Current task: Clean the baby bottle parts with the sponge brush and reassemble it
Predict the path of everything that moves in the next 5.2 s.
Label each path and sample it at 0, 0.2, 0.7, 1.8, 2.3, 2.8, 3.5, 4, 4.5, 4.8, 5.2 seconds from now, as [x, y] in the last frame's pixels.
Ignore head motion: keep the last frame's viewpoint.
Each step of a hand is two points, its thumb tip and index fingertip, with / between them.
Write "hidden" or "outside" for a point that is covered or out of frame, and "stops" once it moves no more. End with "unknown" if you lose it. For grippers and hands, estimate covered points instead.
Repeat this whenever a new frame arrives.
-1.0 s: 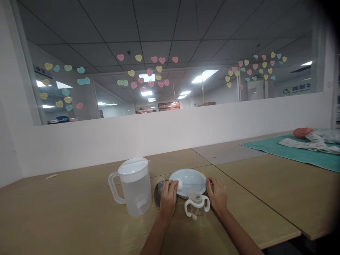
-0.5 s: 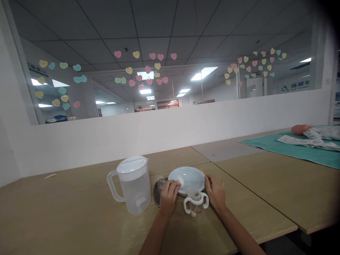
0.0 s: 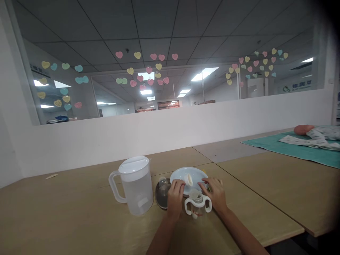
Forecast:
white screw collar ring: [188, 180] [192, 184] [195, 186] [196, 182] [214, 175] [214, 180] [199, 192] [197, 192] stops
silicone bottle nipple: [185, 182] [189, 185] [192, 186] [191, 182] [213, 171] [217, 175] [202, 188] [199, 188] stops
left hand: [182, 184]/[187, 185] [186, 185]/[191, 186] [190, 187]/[193, 187] [181, 185]/[187, 187] [194, 201]/[194, 188] [200, 203]/[201, 191] [201, 205]/[192, 188] [201, 207]/[192, 187] [200, 205]/[194, 188] [201, 205]/[194, 189] [201, 206]/[195, 190]
right hand: [200, 184]/[202, 181] [198, 185]/[197, 179] [196, 187]/[193, 178] [197, 187]/[194, 183] [209, 177]/[215, 170] [215, 184]/[215, 177] [202, 196]/[202, 189] [200, 197]/[198, 189] [197, 198]/[194, 186] [198, 194]/[197, 190] [199, 194]/[199, 190]

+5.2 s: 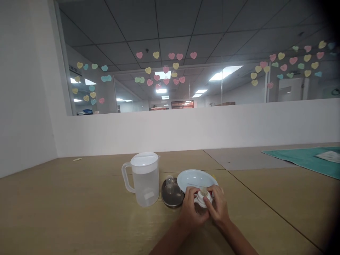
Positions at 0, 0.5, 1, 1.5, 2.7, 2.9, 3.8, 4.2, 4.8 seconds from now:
clear dome bottle cap: [170, 183] [170, 183] [170, 183] [170, 183] [170, 183] [170, 183] [170, 183] [173, 186] [200, 191]
left hand: [206, 210]/[202, 193] [208, 211]/[201, 187] [207, 209]/[196, 183] [208, 210]/[197, 184] [208, 210]/[198, 185] [206, 208]/[197, 184] [177, 187]/[174, 177] [174, 186]/[172, 178] [199, 197]/[197, 185]
right hand: [206, 197]/[206, 194] [208, 200]/[209, 198] [204, 196]/[206, 193] [210, 194]/[202, 190] [202, 197]/[204, 187] [201, 196]/[205, 189] unknown

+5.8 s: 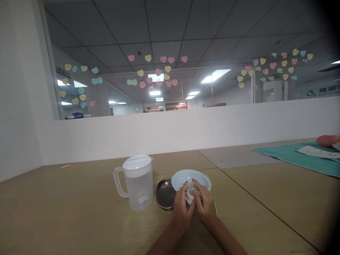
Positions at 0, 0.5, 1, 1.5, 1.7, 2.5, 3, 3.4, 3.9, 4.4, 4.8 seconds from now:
clear dome bottle cap: [192, 191] [191, 191] [191, 190] [191, 190] [192, 189] [194, 188] [196, 187] [198, 191] [204, 174] [201, 182] [197, 181]
left hand: [193, 198]/[187, 183] [194, 197]/[190, 186] [193, 197]/[190, 188] [194, 199]/[189, 186] [190, 201]/[178, 179] [196, 207]/[190, 185] [197, 208]/[189, 184] [195, 208]/[192, 188] [196, 207]/[191, 188] stops
right hand: [195, 193]/[192, 180] [196, 193]/[193, 180] [195, 192]/[193, 180] [197, 194]/[197, 180] [201, 193]/[202, 180] [195, 196]/[196, 180] [197, 194]/[198, 180] [196, 197]/[201, 181] [202, 182]/[209, 172] [201, 183]/[200, 173] [197, 185]/[200, 176]

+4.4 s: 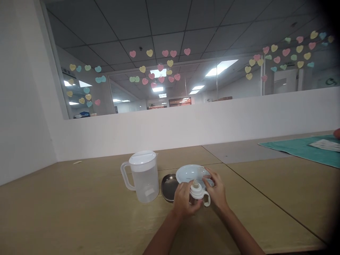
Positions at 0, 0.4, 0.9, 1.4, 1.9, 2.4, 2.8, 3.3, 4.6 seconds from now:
white screw collar ring: [196, 189] [196, 190] [197, 190] [196, 190] [195, 189] [196, 188] [197, 187] [203, 184] [200, 169]
silicone bottle nipple: [195, 184] [196, 184] [196, 184] [195, 184] [194, 184] [195, 183] [197, 183] [205, 183] [202, 164]
clear dome bottle cap: [205, 176] [201, 175] [200, 178] [195, 177] stops
left hand: [202, 200]/[196, 182] [202, 201]/[196, 183] [202, 200]/[195, 183] [201, 200]/[195, 182] [198, 200]/[193, 181] [201, 201]/[191, 179] [203, 201]/[192, 179] [203, 201]/[193, 179] [190, 172]/[191, 171]
right hand: [205, 177]/[204, 168] [201, 179]/[205, 170] [201, 179]/[201, 174] [199, 182]/[200, 181] [193, 193]/[195, 185] [203, 185]/[198, 175] [204, 184]/[203, 172] [198, 187]/[201, 178] [196, 168]/[197, 166]

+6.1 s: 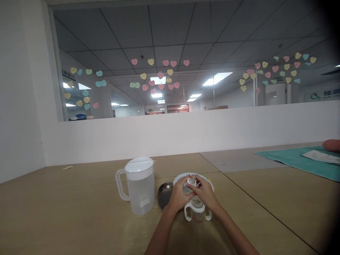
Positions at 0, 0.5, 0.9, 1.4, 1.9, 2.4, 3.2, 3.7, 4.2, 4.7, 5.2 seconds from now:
translucent plastic pitcher: [141, 186] [141, 186] [141, 186] [141, 186] [141, 186] [140, 185] [159, 177] [170, 181] [155, 177] [141, 181] [141, 182]
white screw collar ring: [191, 182] [191, 184] [190, 187] [185, 192] [193, 195] stops
silicone bottle nipple: [192, 179] [192, 180] [195, 182] [202, 189] [201, 192] stops
yellow sponge brush with green handle: [214, 189] [214, 189] [214, 189] [214, 189] [214, 189] [214, 189] [214, 189] [214, 189] [214, 189] [214, 189] [215, 196]
left hand: [194, 191]/[191, 175] [195, 188]/[191, 173] [195, 190]/[188, 173] [189, 191]/[187, 189] [157, 184]/[160, 178] [124, 173]/[125, 176] [160, 157]/[160, 159] [170, 154]/[168, 160] [150, 154]/[150, 159] [124, 168]/[125, 171] [125, 171]/[122, 173]
right hand: [188, 184]/[188, 180] [191, 176]/[192, 182] [194, 177]/[192, 183] [204, 185]/[206, 187] [221, 185]/[217, 183] [217, 189]/[217, 183] [218, 192]/[215, 190] [217, 192]/[214, 191] [217, 193]/[214, 192] [216, 194]/[213, 192] [211, 196]/[211, 194]

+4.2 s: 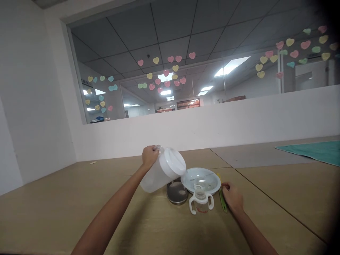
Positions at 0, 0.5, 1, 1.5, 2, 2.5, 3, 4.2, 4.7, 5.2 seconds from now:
translucent plastic pitcher: [163, 170] [152, 174] stops
silicone bottle nipple: [208, 186] [208, 186] [208, 186] [208, 186] [207, 184] [196, 168] [192, 173] [184, 169] [181, 166] [176, 164]
yellow sponge brush with green handle: [222, 193] [222, 193] [222, 189] [221, 185] [221, 179] [219, 168] [200, 169] [196, 176] [197, 174] [203, 170]
left hand: [157, 149]/[157, 154] [136, 162]/[137, 164] [136, 165]/[134, 166] [190, 175]/[193, 175] [204, 182]/[201, 181] [188, 171]/[191, 166] [189, 172]/[190, 171] [186, 172]/[186, 172] [184, 170]/[184, 169] [176, 166]/[178, 166]
right hand: [225, 187]/[222, 185] [224, 187]/[221, 186] [219, 189]/[219, 188] [221, 187]/[224, 187] [224, 185]/[224, 184] [224, 180]/[224, 173] [214, 183]/[209, 174] [214, 185]/[209, 180] [215, 184]/[211, 179] [220, 181]/[217, 176]

